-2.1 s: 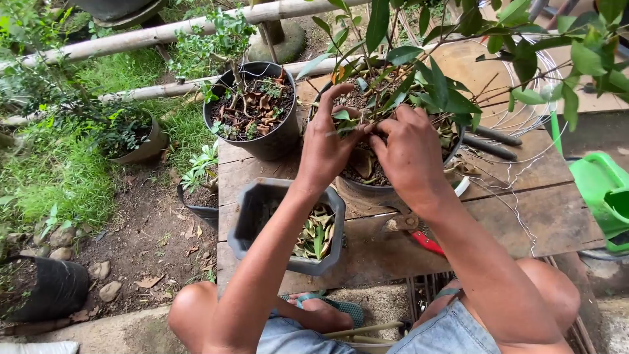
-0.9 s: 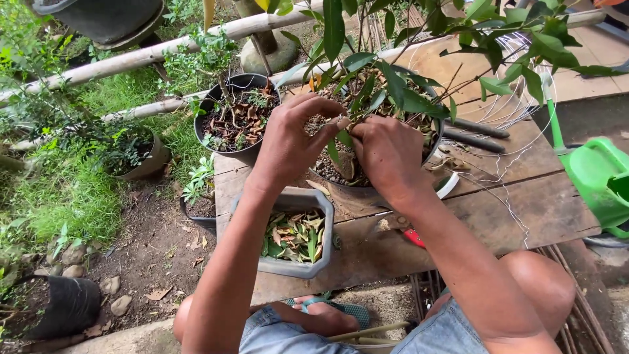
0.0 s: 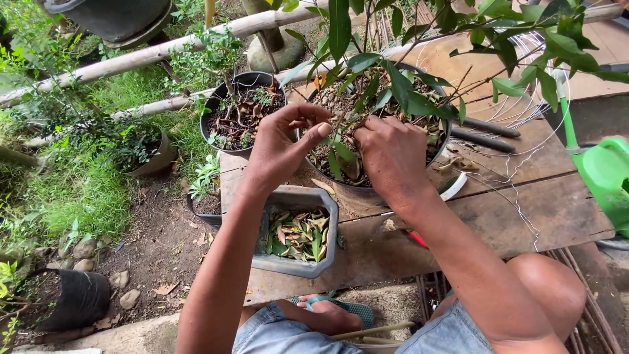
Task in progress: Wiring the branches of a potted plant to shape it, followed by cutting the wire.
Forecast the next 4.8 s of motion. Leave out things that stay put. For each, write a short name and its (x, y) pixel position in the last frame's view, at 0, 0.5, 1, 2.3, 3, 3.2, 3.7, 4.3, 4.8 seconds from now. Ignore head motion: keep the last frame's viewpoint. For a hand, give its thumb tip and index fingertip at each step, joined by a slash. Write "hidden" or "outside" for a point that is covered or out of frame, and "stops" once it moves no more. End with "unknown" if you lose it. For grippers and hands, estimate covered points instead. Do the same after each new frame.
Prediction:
thin piece of bonsai wire: (342, 124) (348, 120) (338, 121) (345, 123) (356, 119) (338, 115) (319, 118) (311, 121) (320, 109)
leafy branch of potted plant: (345, 130) (347, 128) (347, 131) (341, 122) (356, 125) (344, 119) (330, 111) (320, 108) (337, 103)
left hand: (332, 127)/(332, 119) (341, 116)/(341, 118) (319, 106)/(334, 114) (333, 112)/(330, 108) (350, 114)/(352, 102) (345, 113)/(344, 105) (318, 119)/(315, 104) (317, 125)/(307, 111) (316, 109)/(319, 97)
right hand: (369, 134)/(362, 146) (368, 135)/(361, 145) (368, 138)/(364, 147) (355, 145)/(362, 148) (372, 132)/(376, 120) (341, 124)/(341, 120) (312, 118)/(311, 119) (308, 119)/(315, 110) (325, 117)/(328, 98)

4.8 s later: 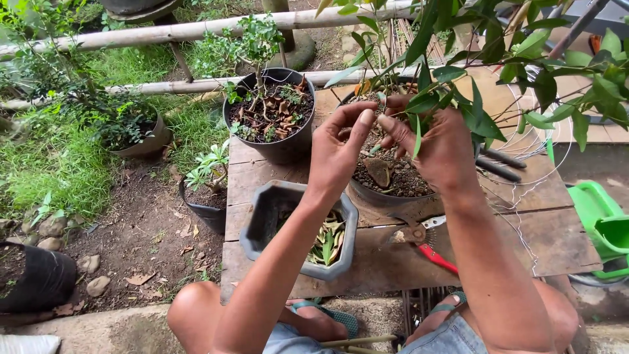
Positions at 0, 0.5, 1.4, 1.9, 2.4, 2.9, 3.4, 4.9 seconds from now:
thin piece of bonsai wire: (375, 114) (376, 116) (374, 124) (396, 116) (373, 133) (365, 141) (373, 134) (376, 140)
leafy branch of potted plant: (393, 110) (399, 114) (398, 122) (404, 122) (387, 136) (361, 136) (373, 124) (372, 128)
left hand: (372, 113)/(374, 102) (363, 104)/(366, 104) (361, 107)/(362, 101) (401, 99)/(407, 89) (360, 119)/(355, 113) (356, 141)/(347, 156) (363, 137)/(354, 132) (372, 145)/(366, 139)
right hand: (380, 122)/(384, 105) (390, 118)/(394, 119) (412, 142)/(424, 102) (403, 175)/(437, 104) (383, 152)/(395, 133) (380, 138)/(381, 136) (384, 135)/(389, 127) (386, 136)/(385, 130)

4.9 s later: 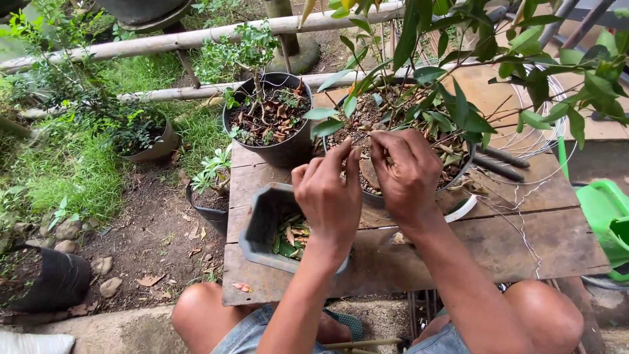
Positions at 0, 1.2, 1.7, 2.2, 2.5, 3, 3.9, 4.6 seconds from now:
thin piece of bonsai wire: (362, 144) (341, 124) (334, 106) (345, 118) (355, 130) (347, 136) stops
leafy branch of potted plant: (358, 132) (353, 117) (348, 106) (354, 113) (359, 118) (359, 123) (348, 118) (342, 119)
left hand: (357, 149)/(351, 143) (335, 88)/(342, 104) (336, 81)/(333, 110) (352, 112)/(355, 110) (356, 136)/(354, 124) (353, 132)/(352, 131) (357, 136)/(348, 144) (355, 128)/(355, 133)
right hand: (372, 138)/(371, 133) (352, 156)/(350, 148) (333, 115)/(326, 118) (333, 119)/(336, 120) (330, 132)/(323, 132) (340, 140)/(329, 141) (352, 152)/(346, 150) (342, 158)/(354, 148)

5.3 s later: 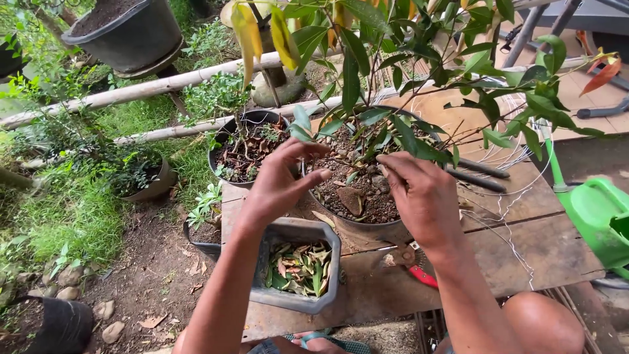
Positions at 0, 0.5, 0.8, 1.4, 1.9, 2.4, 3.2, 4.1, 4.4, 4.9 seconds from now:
thin piece of bonsai wire: (346, 162) (354, 163) (354, 164) (353, 166) (356, 166) (352, 165) (346, 160) (362, 162) (366, 163) (368, 165)
leafy branch of potted plant: (334, 155) (334, 153) (331, 155) (334, 158) (339, 160) (333, 162) (327, 154) (358, 160) (364, 161) (366, 162)
left hand: (335, 174)/(332, 152) (347, 167)/(345, 152) (343, 165)/(342, 158) (338, 169)/(334, 159) (349, 169)/(344, 164) (345, 169)/(343, 166) (314, 209)/(322, 213) (351, 170)/(346, 166) (355, 172)/(348, 169) (357, 168)/(355, 167)
right hand: (385, 168)/(376, 157) (375, 173)/(376, 165) (373, 171)/(373, 164) (377, 160)/(377, 162) (375, 160)/(374, 159) (375, 144)/(393, 159) (372, 150)/(379, 157) (383, 147)/(381, 140) (398, 160)/(392, 163) (397, 160)/(384, 146)

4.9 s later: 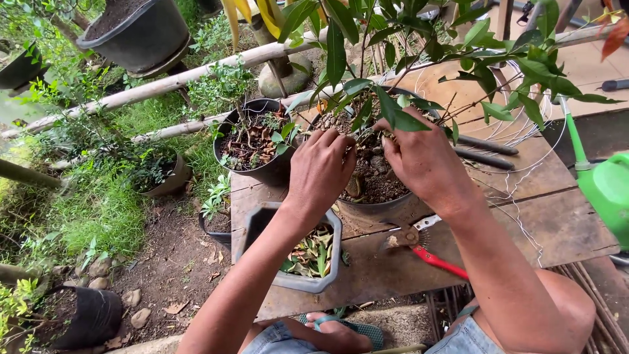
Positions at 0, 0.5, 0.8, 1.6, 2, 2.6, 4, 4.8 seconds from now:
left hand: (352, 148)/(350, 147) (350, 151)/(352, 130) (351, 147)/(352, 126) (351, 148)/(352, 149) (346, 149)/(350, 151) (346, 151)/(350, 145) (343, 150)/(341, 149) (347, 145)/(343, 146)
right hand: (389, 137)/(376, 124) (369, 139)/(371, 117) (369, 143)/(368, 124) (368, 151)/(373, 146) (369, 156)/(372, 141) (373, 156)/(363, 133) (366, 162)/(360, 122) (357, 155)/(346, 112)

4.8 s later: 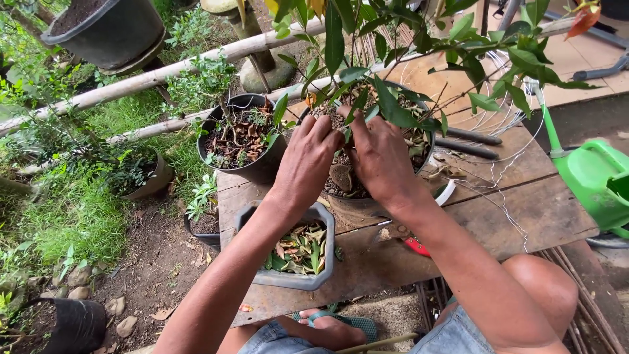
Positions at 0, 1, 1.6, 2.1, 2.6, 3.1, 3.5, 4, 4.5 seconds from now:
thin piece of bonsai wire: (347, 137) (335, 135) (323, 127) (319, 135) (316, 135) (317, 131) (320, 130) (327, 132) (324, 135)
leafy branch of potted plant: (345, 133) (320, 124) (318, 120) (311, 131) (307, 133) (308, 125) (310, 124) stops
left hand: (339, 141)/(336, 142) (267, 173)/(280, 166) (322, 125)/(322, 114) (320, 138)/(316, 131) (307, 143)/(303, 126) (291, 135)/(293, 128) (283, 154)/(281, 142) (287, 144)/(286, 136) (292, 146)/(301, 141)
right hand: (349, 150)/(338, 107) (373, 148)/(368, 126) (333, 137)/(331, 126) (330, 133)/(327, 130) (334, 141)/(330, 125) (368, 136)/(355, 132) (380, 164)/(372, 144) (346, 149)/(342, 137) (367, 166)/(362, 141)

